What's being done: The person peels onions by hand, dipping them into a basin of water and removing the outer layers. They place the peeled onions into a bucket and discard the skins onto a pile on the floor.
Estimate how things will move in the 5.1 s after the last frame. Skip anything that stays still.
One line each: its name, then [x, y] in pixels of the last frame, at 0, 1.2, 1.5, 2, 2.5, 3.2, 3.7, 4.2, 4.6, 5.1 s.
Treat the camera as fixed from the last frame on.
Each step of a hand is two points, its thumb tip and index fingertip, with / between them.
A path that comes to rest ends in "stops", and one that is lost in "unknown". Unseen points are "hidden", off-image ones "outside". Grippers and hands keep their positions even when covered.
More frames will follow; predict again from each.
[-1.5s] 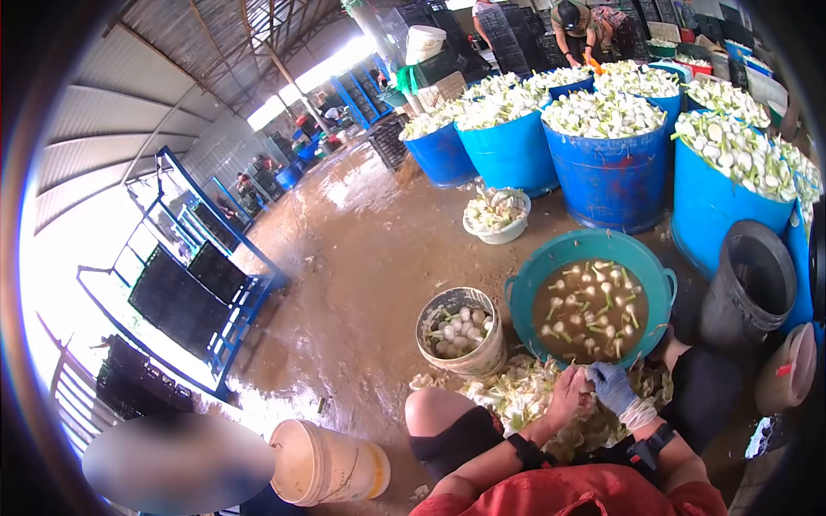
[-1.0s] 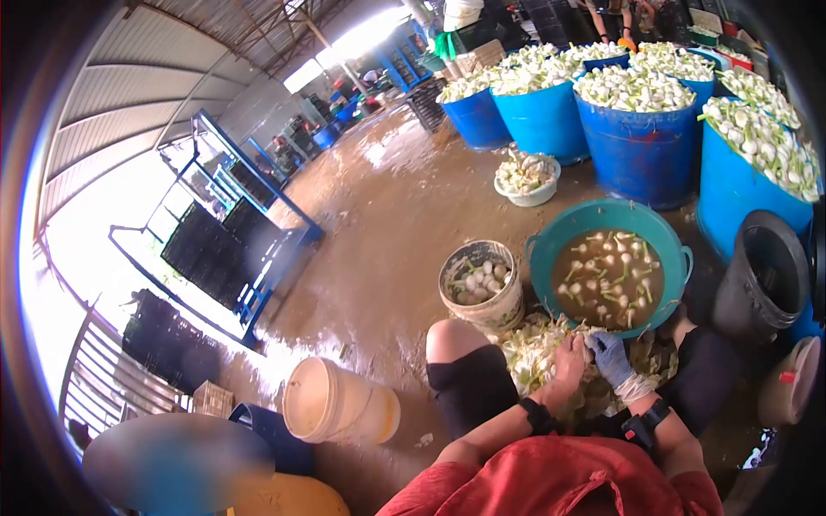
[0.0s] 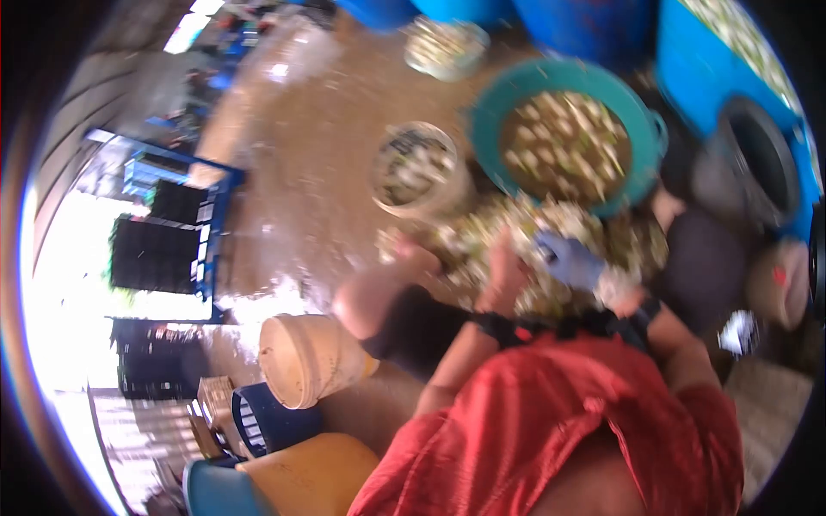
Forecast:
small paring knife: [547, 254] [552, 283] hidden hidden hidden [523, 202] [537, 206] [541, 213] [559, 211] [536, 225]
white onion with green stem: hidden hidden hidden hidden hidden [508, 198] [515, 211] [522, 219] [509, 211] [510, 223]
left hand: [505, 230]/[517, 236] [496, 232]/[500, 233] [546, 262]/[543, 253] [527, 241]/[524, 241] [518, 218]/[518, 221] [507, 201]/[507, 193] [514, 214]/[514, 206] [523, 222]/[516, 213] [505, 214]/[508, 206] [508, 216]/[504, 212]
right hand: [545, 258]/[538, 245] [547, 289]/[551, 289] [560, 272]/[554, 247] [575, 255]/[577, 246] [536, 158]/[532, 137] [512, 203]/[505, 183] [532, 204]/[532, 200] [542, 210]/[545, 210] [557, 213]/[560, 217] [530, 222]/[534, 225]

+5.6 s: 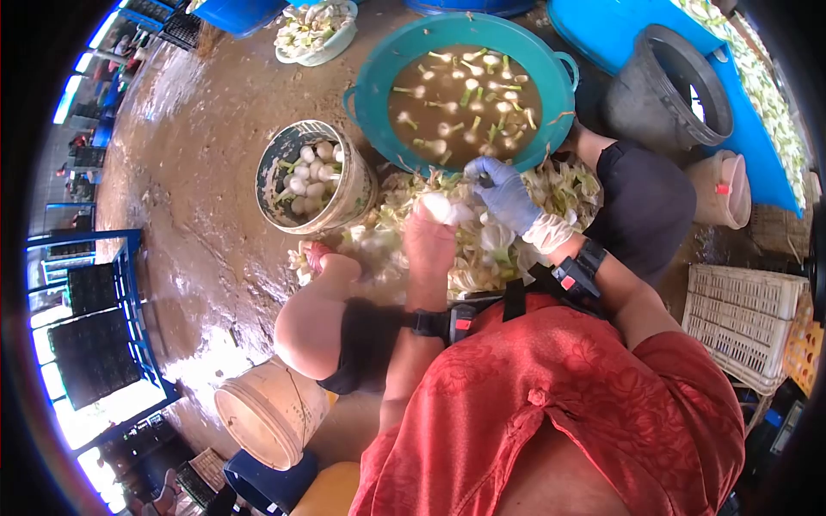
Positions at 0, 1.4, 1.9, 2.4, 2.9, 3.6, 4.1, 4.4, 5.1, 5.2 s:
small paring knife: [480, 179] [470, 204] [474, 188] [510, 161] [487, 192] [475, 195] [461, 192] [451, 189] [426, 184] [430, 187]
white onion with green stem: [438, 209] [440, 204] [454, 210] [456, 211] [463, 216] [416, 198] hidden hidden hidden hidden
left hand: [415, 205]/[426, 196] [431, 201]/[436, 190] [438, 205]/[444, 200] [439, 207]/[452, 194] [446, 208]/[450, 195] [394, 199]/[404, 194] [392, 188]/[402, 182] [404, 184]/[407, 183] [418, 189]/[418, 178] [420, 191]/[422, 181]
right hand: [467, 183]/[464, 174] [455, 222]/[450, 212] [471, 193]/[474, 190] [504, 162]/[505, 155] [490, 201]/[485, 193] [477, 208]/[479, 207] [414, 140]/[417, 129] [435, 165]/[435, 160] [424, 181]/[423, 179] [432, 183]/[434, 182]

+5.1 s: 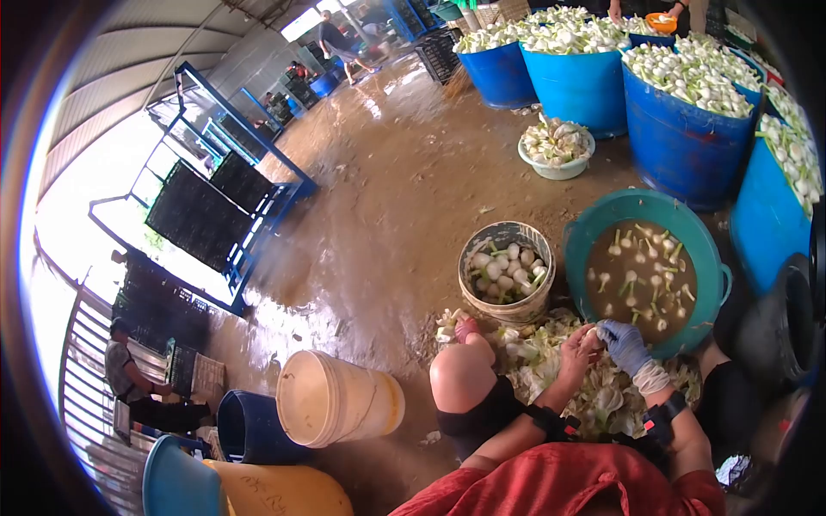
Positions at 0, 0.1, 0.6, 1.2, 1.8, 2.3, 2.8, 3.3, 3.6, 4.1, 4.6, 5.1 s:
small paring knife: [601, 334] [602, 337] [606, 340] [617, 350] [616, 354] [639, 354] [620, 370] [620, 367] [646, 363] [634, 353] [623, 343] [612, 334]
white onion with green stem: [592, 339] [593, 344] [596, 352] [600, 357] [599, 363] [597, 363] [603, 369] [607, 376] [605, 380] hidden hidden hidden
white onion with green stem: hidden hidden hidden hidden hidden hidden hidden hidden hidden [633, 323] [608, 316] [589, 331]
left hand: [592, 334]/[594, 325] [592, 336]/[596, 330] [596, 344]/[595, 338] [607, 360]/[605, 343] [605, 371]/[604, 352] [600, 365]/[604, 351] [609, 378]/[609, 359] [607, 374]/[609, 370] [603, 371]/[613, 364] [564, 327]/[575, 331] [589, 333]/[592, 335] [589, 335]/[586, 322]
right hand: [603, 331]/[601, 330] [605, 336]/[606, 336] [606, 336]/[609, 341] [616, 351]/[618, 350] [614, 356]/[617, 354] [635, 357]/[636, 349] [614, 375]/[615, 369] [618, 380]/[613, 369] [639, 365]/[641, 345] [638, 329]/[645, 328] [610, 329]/[604, 303] [606, 337]/[606, 321]

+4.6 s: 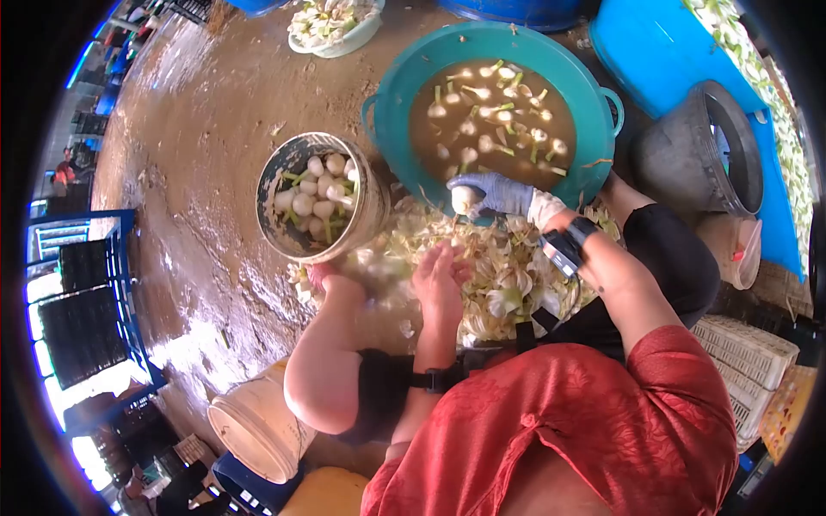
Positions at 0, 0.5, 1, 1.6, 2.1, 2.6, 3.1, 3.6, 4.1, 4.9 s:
small paring knife: [499, 259] [477, 250] [480, 258] [516, 242] [503, 277] [507, 277] [547, 254] [509, 235] [471, 217] [498, 259]
white onion with green stem: [465, 200] [442, 246] [459, 251] [462, 255] [474, 256] [477, 263] [417, 244] [336, 209] stops
white onion with green stem: hidden hidden hidden hidden hidden hidden hidden hidden [452, 216] [478, 266]
left hand: [446, 247]/[451, 242] [443, 262]/[431, 243] [471, 277]/[451, 255] [454, 294]/[454, 267] [486, 283]/[486, 266] [488, 283]/[487, 266] [398, 264]/[428, 251] [427, 247]/[435, 244] [447, 245]/[436, 233] [487, 270]/[474, 247]
right hand: [473, 217]/[450, 187] [469, 257]/[459, 234] [481, 261]/[488, 253] [514, 254]/[509, 251] [499, 288]/[496, 277] [501, 294]/[496, 282] [543, 270]/[538, 260] [462, 182]/[448, 173] [457, 211]/[444, 205] [497, 263]/[496, 255]

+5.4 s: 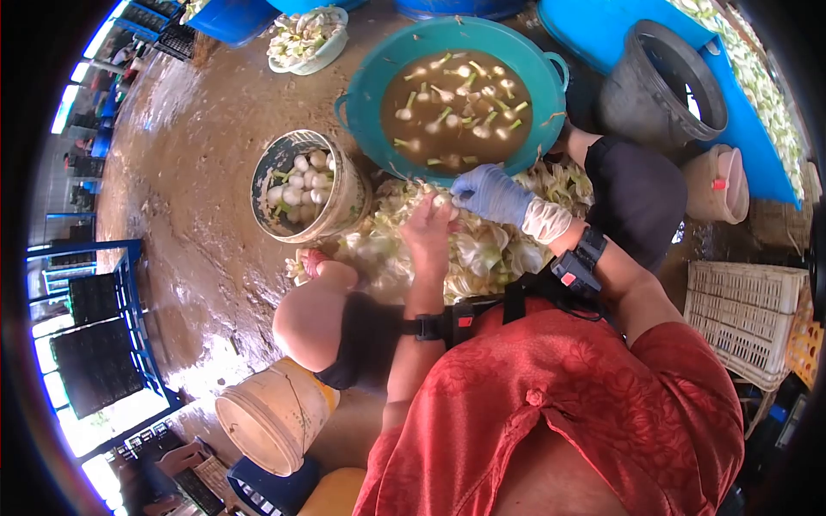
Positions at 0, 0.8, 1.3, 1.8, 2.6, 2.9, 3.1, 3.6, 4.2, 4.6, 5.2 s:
small paring knife: [458, 195] [459, 200] [494, 169] [461, 210] [461, 201] [480, 182] hidden hidden hidden [445, 192] [454, 197]
white onion with green stem: [440, 204] [438, 207] [440, 205] [437, 217] [447, 215] [442, 233] [376, 219] [323, 176] stops
white onion with green stem: hidden hidden hidden hidden hidden hidden hidden hidden [409, 192] [432, 203] [439, 210]
left hand: [447, 204]/[439, 191] [445, 205]/[433, 193] [427, 205]/[439, 190] [438, 208]/[448, 204] [442, 208]/[443, 211] [444, 220]/[445, 206] [361, 209]/[386, 198] [389, 202]/[391, 201] [419, 197]/[410, 185] [429, 200]/[429, 187] [438, 205]/[444, 201]
right hand: [457, 199]/[459, 198] [460, 201]/[463, 196] [495, 167]/[496, 167] [457, 219]/[455, 210] [465, 212]/[454, 202] [468, 195]/[455, 182] [482, 205]/[479, 198] [394, 138]/[391, 122] [406, 195]/[425, 204] [438, 197]/[436, 188] [452, 200]/[460, 198]

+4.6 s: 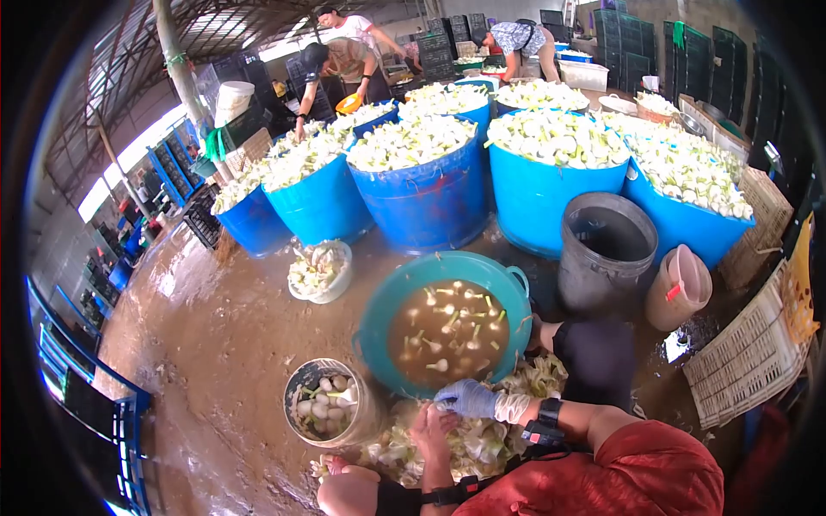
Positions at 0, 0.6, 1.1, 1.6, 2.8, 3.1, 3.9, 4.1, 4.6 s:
small paring knife: [445, 402] [453, 405] [458, 410] [463, 414] [460, 415] [457, 418] [465, 415] [463, 418] hidden
white onion with green stem: [438, 412] [441, 415] [447, 425] [439, 425] [446, 425] [445, 428] [461, 434] [418, 427] [322, 399]
left hand: [435, 409]/[433, 401] [442, 412]/[447, 409] [448, 415]/[453, 416] [458, 422]/[455, 416] [450, 419]/[449, 415] [447, 421]/[447, 415] [447, 433]/[450, 422] [410, 421]/[404, 411] [403, 417]/[403, 415]
right hand: [441, 407]/[439, 400] [451, 407]/[457, 405] [469, 399]/[471, 394] [467, 425]/[465, 420] [455, 420]/[457, 420] [462, 440]/[447, 423] [459, 419]/[455, 424] [452, 427]/[443, 428] [451, 354]/[441, 347]

